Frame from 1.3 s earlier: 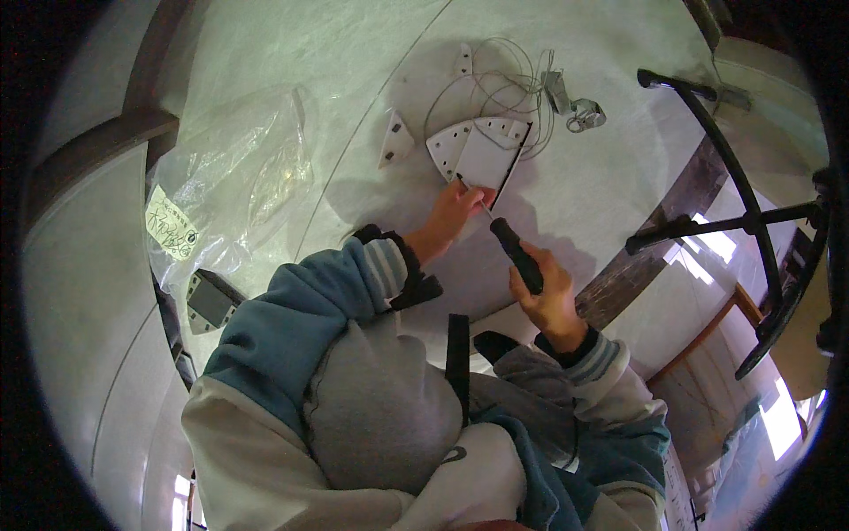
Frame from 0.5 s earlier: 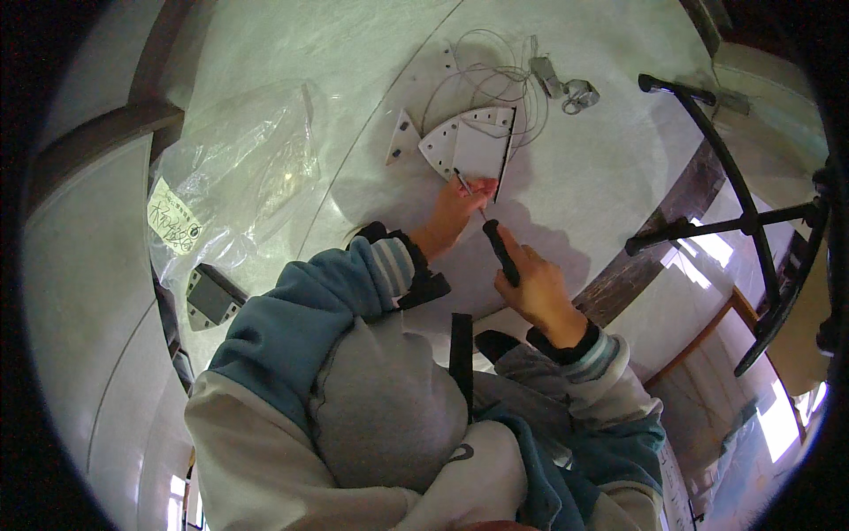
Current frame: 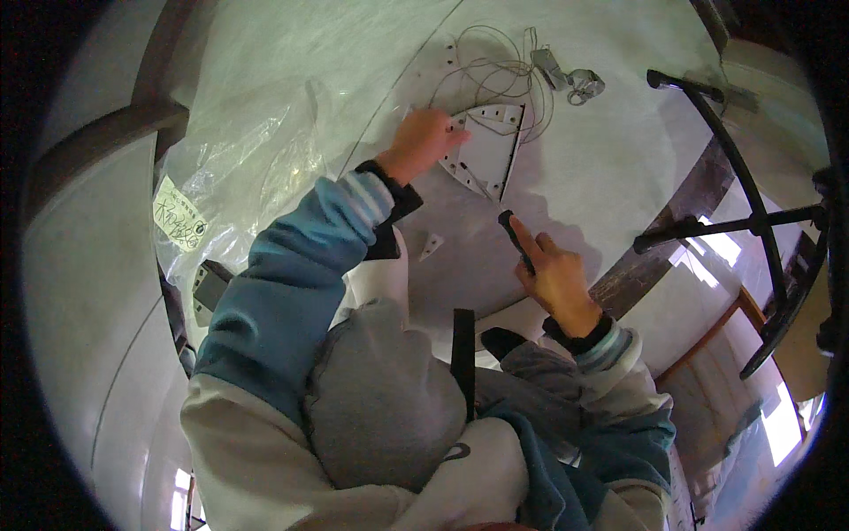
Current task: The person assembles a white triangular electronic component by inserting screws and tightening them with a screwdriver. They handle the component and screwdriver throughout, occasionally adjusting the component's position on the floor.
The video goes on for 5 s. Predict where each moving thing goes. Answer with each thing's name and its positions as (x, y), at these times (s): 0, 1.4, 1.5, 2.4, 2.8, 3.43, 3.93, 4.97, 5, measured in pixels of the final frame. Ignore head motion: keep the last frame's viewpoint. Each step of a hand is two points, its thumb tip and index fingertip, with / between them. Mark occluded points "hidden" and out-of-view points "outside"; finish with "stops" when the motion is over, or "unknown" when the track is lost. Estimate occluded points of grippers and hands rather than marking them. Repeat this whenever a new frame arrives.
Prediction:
black-handled screwdriver: (508, 222) (513, 191) (513, 191) (525, 267) (527, 244) (528, 262) (525, 251) stops
left hand: (469, 137)/(441, 141) (472, 161)/(457, 114) (474, 167)/(461, 116) (472, 162)/(462, 114) (466, 184)/(495, 161) (471, 182)/(503, 171) (482, 201)/(505, 174) (489, 200)/(503, 175) (491, 199)/(503, 175)
right hand: (523, 268)/(514, 220) (540, 207)/(522, 180) (540, 206)/(520, 181) (537, 305)/(538, 259) (543, 282)/(540, 236) (536, 297)/(538, 256) (538, 288)/(534, 248) stops

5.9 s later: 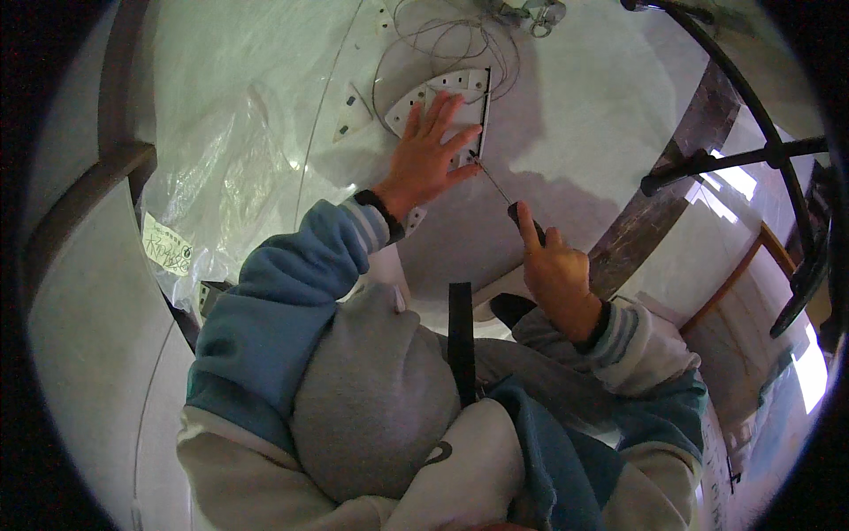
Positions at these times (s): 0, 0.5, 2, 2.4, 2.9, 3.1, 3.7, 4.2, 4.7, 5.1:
black-handled screwdriver: (513, 211) (513, 215) (498, 204) (490, 206) (485, 196) (497, 206) (492, 205) stops
left hand: (476, 166)/(476, 131) (479, 160)/(479, 128) (476, 179)/(484, 163) (474, 178)/(479, 164) (477, 193)/(479, 184) (482, 195)/(483, 181) (482, 192)/(474, 183) (474, 193)/(476, 182) (476, 189)/(480, 173) (471, 191)/(480, 171)
right hand: (538, 250)/(521, 206) (537, 252)/(523, 211) (495, 223)/(485, 183) (501, 245)/(500, 212) (491, 250)/(500, 203) (509, 260)/(535, 230) (505, 272)/(520, 221) (493, 259)/(519, 220) (508, 270)/(520, 220) (501, 275)/(482, 232)

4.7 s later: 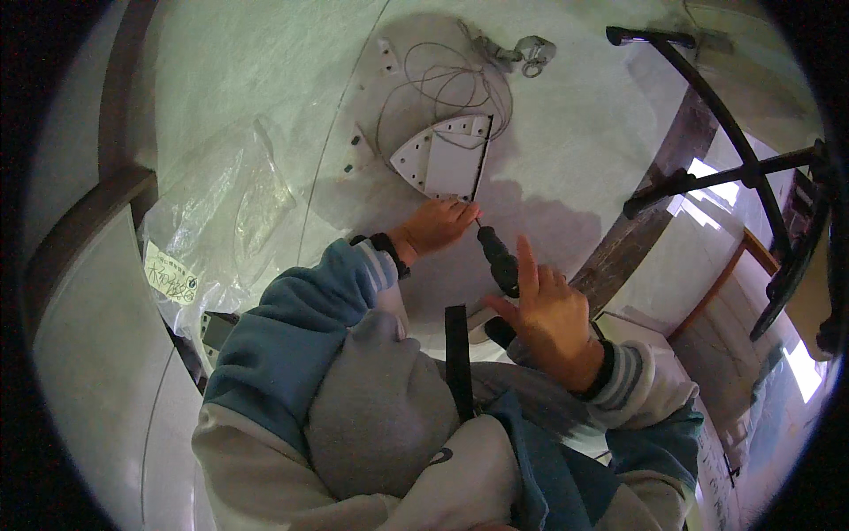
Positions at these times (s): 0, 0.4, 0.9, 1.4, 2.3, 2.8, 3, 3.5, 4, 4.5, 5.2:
black-handled screwdriver: (492, 246) (493, 246) (491, 233) (495, 238) (501, 244) (491, 241) (496, 241) (502, 234) (524, 267) (545, 189) (531, 185)
left hand: (474, 221)/(477, 207) (469, 224)/(478, 205) (471, 217)/(474, 206) (473, 218)/(477, 206) (471, 220)/(474, 206) (463, 223)/(475, 203) (457, 218)/(466, 192) (451, 207)/(460, 170) (451, 207)/(460, 169) (469, 166)/(471, 139) (471, 164)/(475, 138)
right hand: (508, 299)/(519, 255) (502, 304)/(486, 268) (497, 275)/(504, 238) (504, 274)/(499, 252) (516, 290)/(523, 253) (503, 280)/(506, 249) (511, 278)/(512, 252) (520, 260)/(521, 237) (542, 298)/(543, 270) (562, 220)/(562, 190) (544, 208)/(549, 185)

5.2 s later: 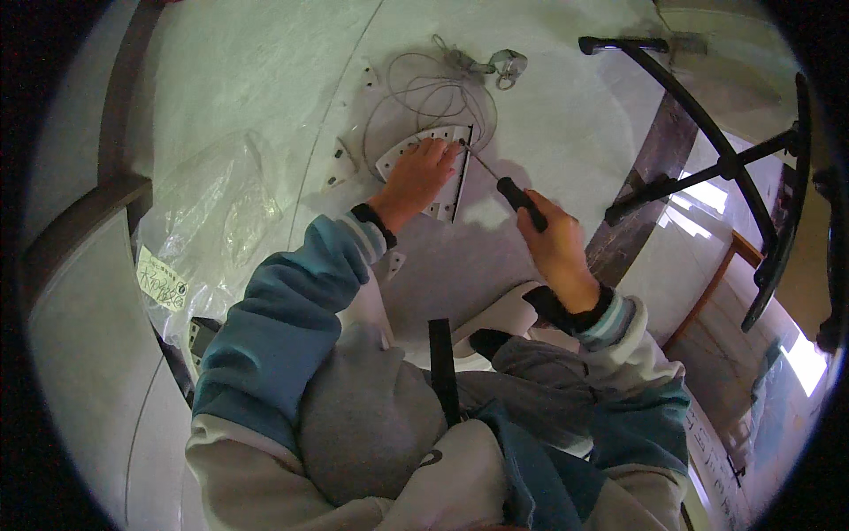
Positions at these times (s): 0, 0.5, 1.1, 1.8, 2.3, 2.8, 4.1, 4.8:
black-handled screwdriver: (508, 189) (499, 153) (504, 146) (500, 147) (497, 145) (495, 155) (513, 127) (510, 138)
left hand: (451, 174)/(455, 149) (453, 173)/(459, 146) (482, 155)/(480, 148) (483, 158)/(477, 148) (483, 157)/(478, 150) (480, 162)/(478, 155) (504, 154)/(506, 125) (503, 159)/(508, 128)
right hand: (521, 210)/(526, 188) (514, 161)/(525, 162) (515, 154)/(548, 146) (525, 165)/(540, 146) (524, 153)/(544, 127) (510, 187)/(521, 140) (524, 145)/(521, 116) (527, 147)/(546, 127)

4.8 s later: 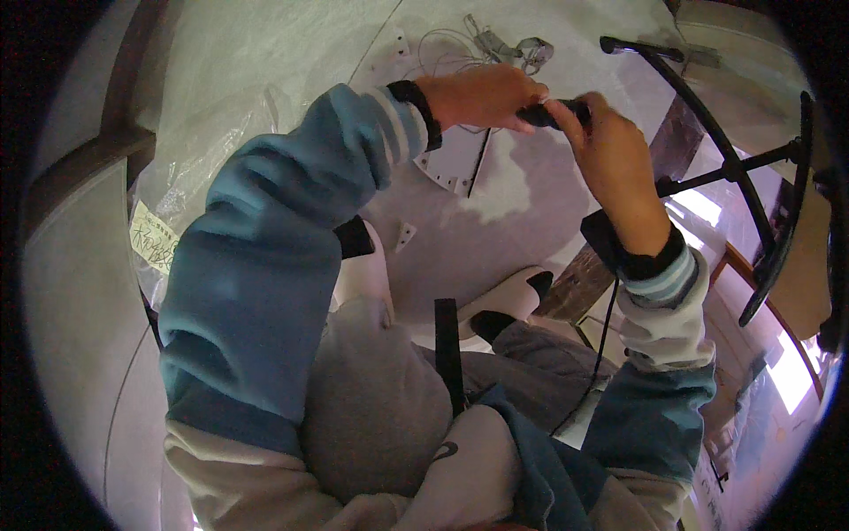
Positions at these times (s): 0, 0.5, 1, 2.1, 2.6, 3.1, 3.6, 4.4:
black-handled screwdriver: (539, 115) (537, 114) (521, 126) (640, 219) (496, 152) (481, 162) (467, 142) (455, 127)
white triangular component: (452, 151) (452, 151) (452, 151) (457, 143) (454, 144) (453, 144) (451, 146) (435, 143)
left hand: (528, 135)/(535, 106) (525, 135)/(532, 112) (516, 146)/(522, 113) (441, 162)/(449, 136) (433, 166)/(413, 121) (434, 166)/(418, 119) (434, 166)/(418, 121) (454, 143)/(462, 131)
right hand: (557, 124)/(575, 108) (554, 131)/(551, 95) (544, 149)/(538, 121) (648, 238)/(655, 233) (515, 179)/(522, 155) (510, 197)/(504, 164) (481, 164)/(491, 159) (463, 124)/(487, 126)

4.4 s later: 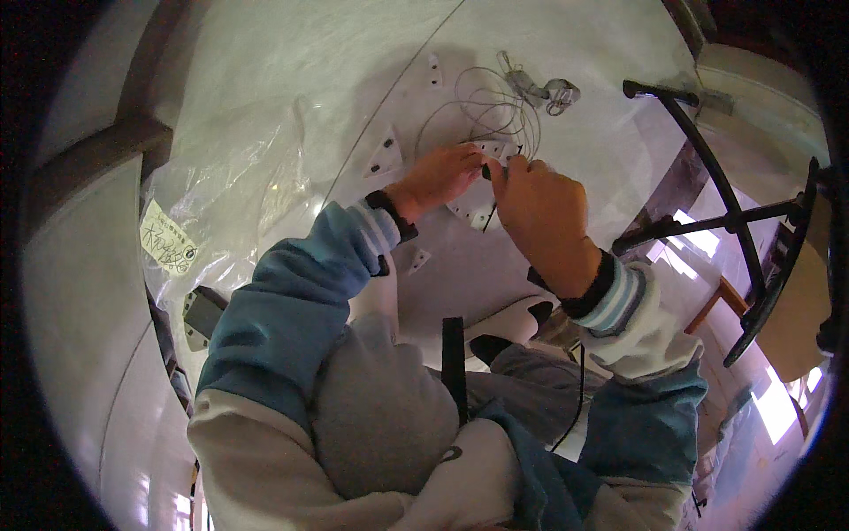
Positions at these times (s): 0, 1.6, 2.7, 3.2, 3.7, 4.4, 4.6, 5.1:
right hand: (495, 169)/(517, 174) (482, 196)/(500, 167) (486, 193)/(504, 175) (480, 202)/(483, 176) (490, 204)/(492, 164) (495, 208)/(495, 169) (499, 215)/(493, 175) (490, 219)/(486, 190)

